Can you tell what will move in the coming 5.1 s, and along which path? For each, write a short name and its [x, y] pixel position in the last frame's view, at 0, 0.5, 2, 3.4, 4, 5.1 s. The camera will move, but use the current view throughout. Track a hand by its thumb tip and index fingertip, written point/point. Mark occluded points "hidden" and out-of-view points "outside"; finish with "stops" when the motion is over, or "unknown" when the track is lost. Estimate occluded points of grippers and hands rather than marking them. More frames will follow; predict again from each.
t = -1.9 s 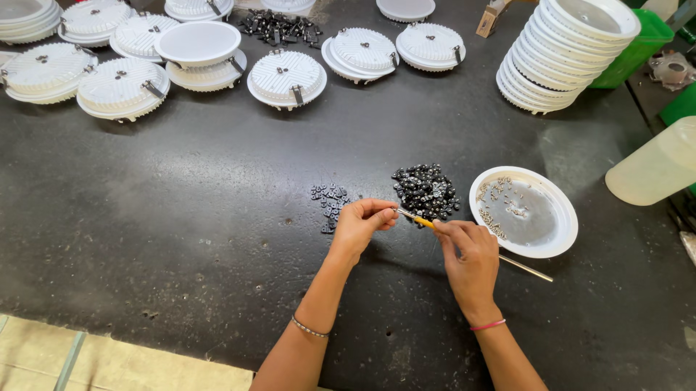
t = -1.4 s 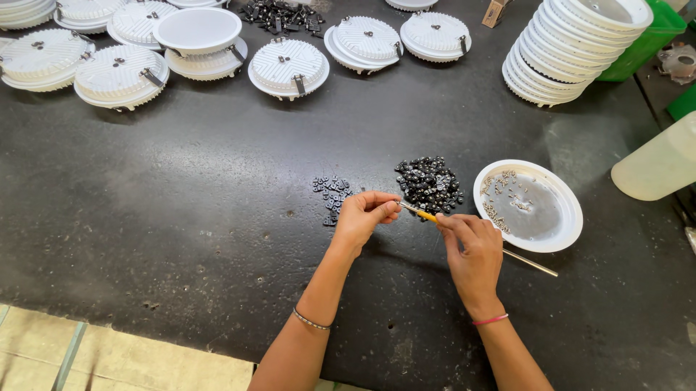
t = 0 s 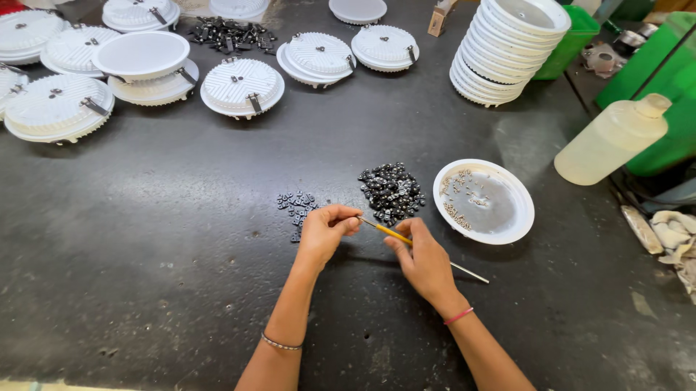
yellow-handled screwdriver: [403, 239] [392, 232] [400, 222] [401, 224] [412, 263] [412, 263]
left hand: [356, 220]/[361, 213] [356, 222]/[359, 215] [361, 212]/[363, 206] [357, 212]/[360, 206] [377, 176]/[381, 161] [314, 203]/[315, 202]
right hand: [398, 240]/[405, 234] [402, 234]/[404, 230] [410, 224]/[411, 220] [410, 224]/[409, 222] [417, 241]/[418, 236] [436, 203]/[437, 191]

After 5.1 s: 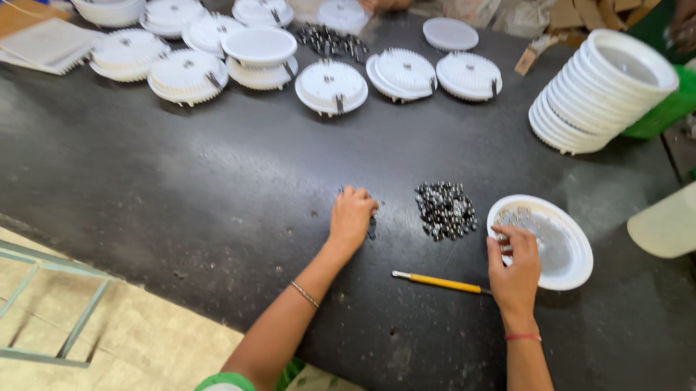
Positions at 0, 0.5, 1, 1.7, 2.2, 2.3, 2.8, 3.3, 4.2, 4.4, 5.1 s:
small black plastic clip: hidden hidden [384, 216] [404, 215] [414, 218] [417, 220] [422, 234] [428, 241] [433, 244] [434, 246] [422, 231]
left hand: [375, 210]/[376, 209] [374, 211]/[373, 209] [381, 218]/[379, 212] [400, 220]/[399, 210] [411, 223]/[411, 212] [413, 226]/[414, 216] [418, 237]/[417, 230] [424, 244]/[422, 238] [427, 246]/[427, 242] [427, 247]/[429, 243] [416, 238]/[417, 229]
right hand: [491, 238]/[495, 227] [396, 273]/[403, 246] outside [504, 233]/[503, 229] [509, 219]/[512, 219] [494, 218]/[495, 219] [445, 240]/[444, 237] [433, 243]/[435, 240] [438, 248]/[436, 241] [439, 250]/[438, 244] [498, 238]/[499, 230]

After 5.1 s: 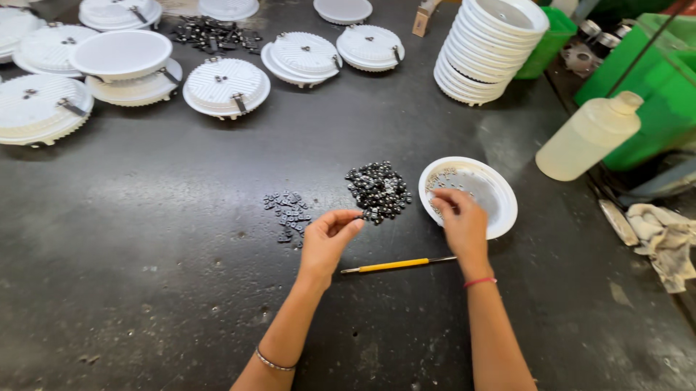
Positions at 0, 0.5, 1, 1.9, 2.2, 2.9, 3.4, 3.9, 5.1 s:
small black plastic clip: [363, 216] [365, 219] [369, 223] [367, 216] [372, 221] [375, 224] [378, 230] [378, 204] hidden
left hand: [359, 225]/[358, 215] [360, 224]/[357, 218] [361, 225]/[359, 221] [365, 223]/[363, 217] [370, 226]/[366, 223] [372, 230]/[369, 225] [374, 235]/[373, 232] [310, 206]/[309, 201] [291, 206]/[291, 206]
right hand: [435, 202]/[434, 193] [448, 215]/[432, 204] [436, 209]/[433, 200] [415, 205]/[415, 203] [378, 225]/[381, 221] [379, 228]/[381, 219] [381, 231]/[383, 226] [380, 207]/[382, 200] [475, 171]/[474, 164]

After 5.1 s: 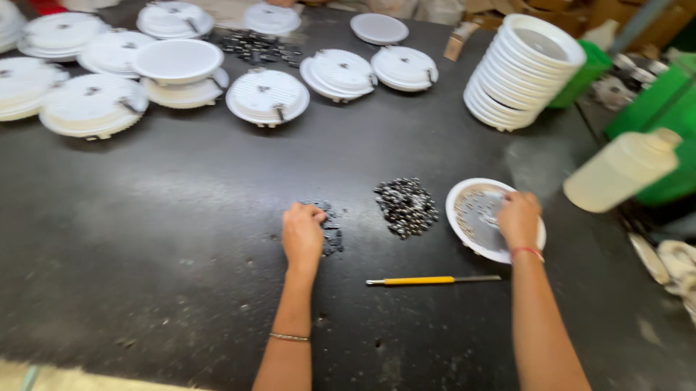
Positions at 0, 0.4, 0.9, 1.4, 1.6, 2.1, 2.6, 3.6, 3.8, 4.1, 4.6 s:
small black plastic clip: hidden [327, 207] [387, 229] [397, 238] [394, 232] [393, 231] [399, 234] [405, 238] [394, 235] stops
left hand: [320, 214]/[320, 215] [323, 207]/[321, 207] [380, 230]/[385, 228] [391, 241]/[395, 234] [389, 237]/[392, 231] [389, 234]/[388, 230] [395, 240]/[394, 234] [400, 244]/[399, 237] [390, 240]/[388, 234] [384, 233]/[382, 228] [391, 239]/[393, 229]
right hand: [504, 195]/[503, 188] [458, 207]/[457, 196] [461, 227]/[458, 220] [468, 223]/[468, 219] [468, 223]/[471, 219] [413, 233]/[414, 231] [406, 236]/[409, 233] [408, 238]/[405, 234] [426, 228]/[422, 218] [472, 230]/[470, 218] [464, 229]/[466, 225]

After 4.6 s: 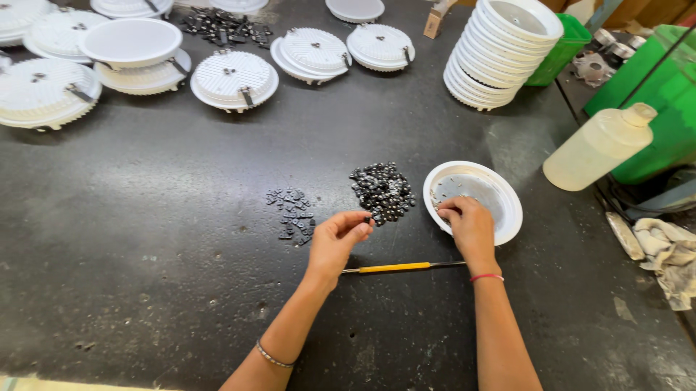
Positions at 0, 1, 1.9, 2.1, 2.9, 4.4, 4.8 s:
small black plastic clip: [369, 220] [376, 220] [378, 228] [379, 241] hidden hidden hidden
left hand: [365, 225]/[368, 215] [373, 225]/[373, 222] [375, 234]/[375, 231] [368, 238]/[365, 235] [292, 209]/[286, 204] [355, 219]/[357, 211] [358, 218]/[361, 210]
right hand: [442, 212]/[444, 208] [382, 222]/[385, 219] [381, 229]/[381, 226] [384, 237]/[382, 234] [407, 208]/[404, 202] [446, 194]/[446, 193] [394, 217]/[395, 211]

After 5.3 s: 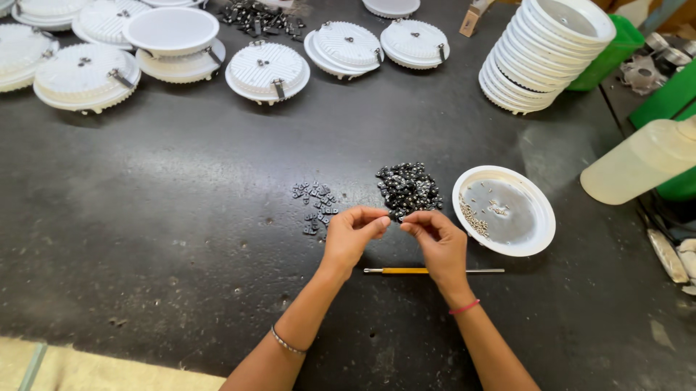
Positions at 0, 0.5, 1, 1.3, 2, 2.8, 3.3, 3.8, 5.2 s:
small black plastic clip: [390, 216] [398, 223] [399, 225] [402, 228] [381, 217] [388, 215] [395, 221] [401, 223] [406, 233]
left hand: [385, 220]/[386, 215] [393, 227]/[393, 221] [392, 231]/[395, 223] [395, 233]/[397, 227] [373, 218]/[369, 214] [384, 222]/[386, 213] [390, 227]/[393, 219] [394, 226]/[394, 222] [401, 239]/[402, 233]
right hand: [409, 227]/[408, 221] [404, 228]/[408, 224] [406, 229]/[405, 220] [407, 230]/[407, 224] [482, 227]/[483, 217] [472, 226]/[471, 211] [475, 219]/[476, 213] [410, 227]/[413, 221] [415, 237]/[410, 229]

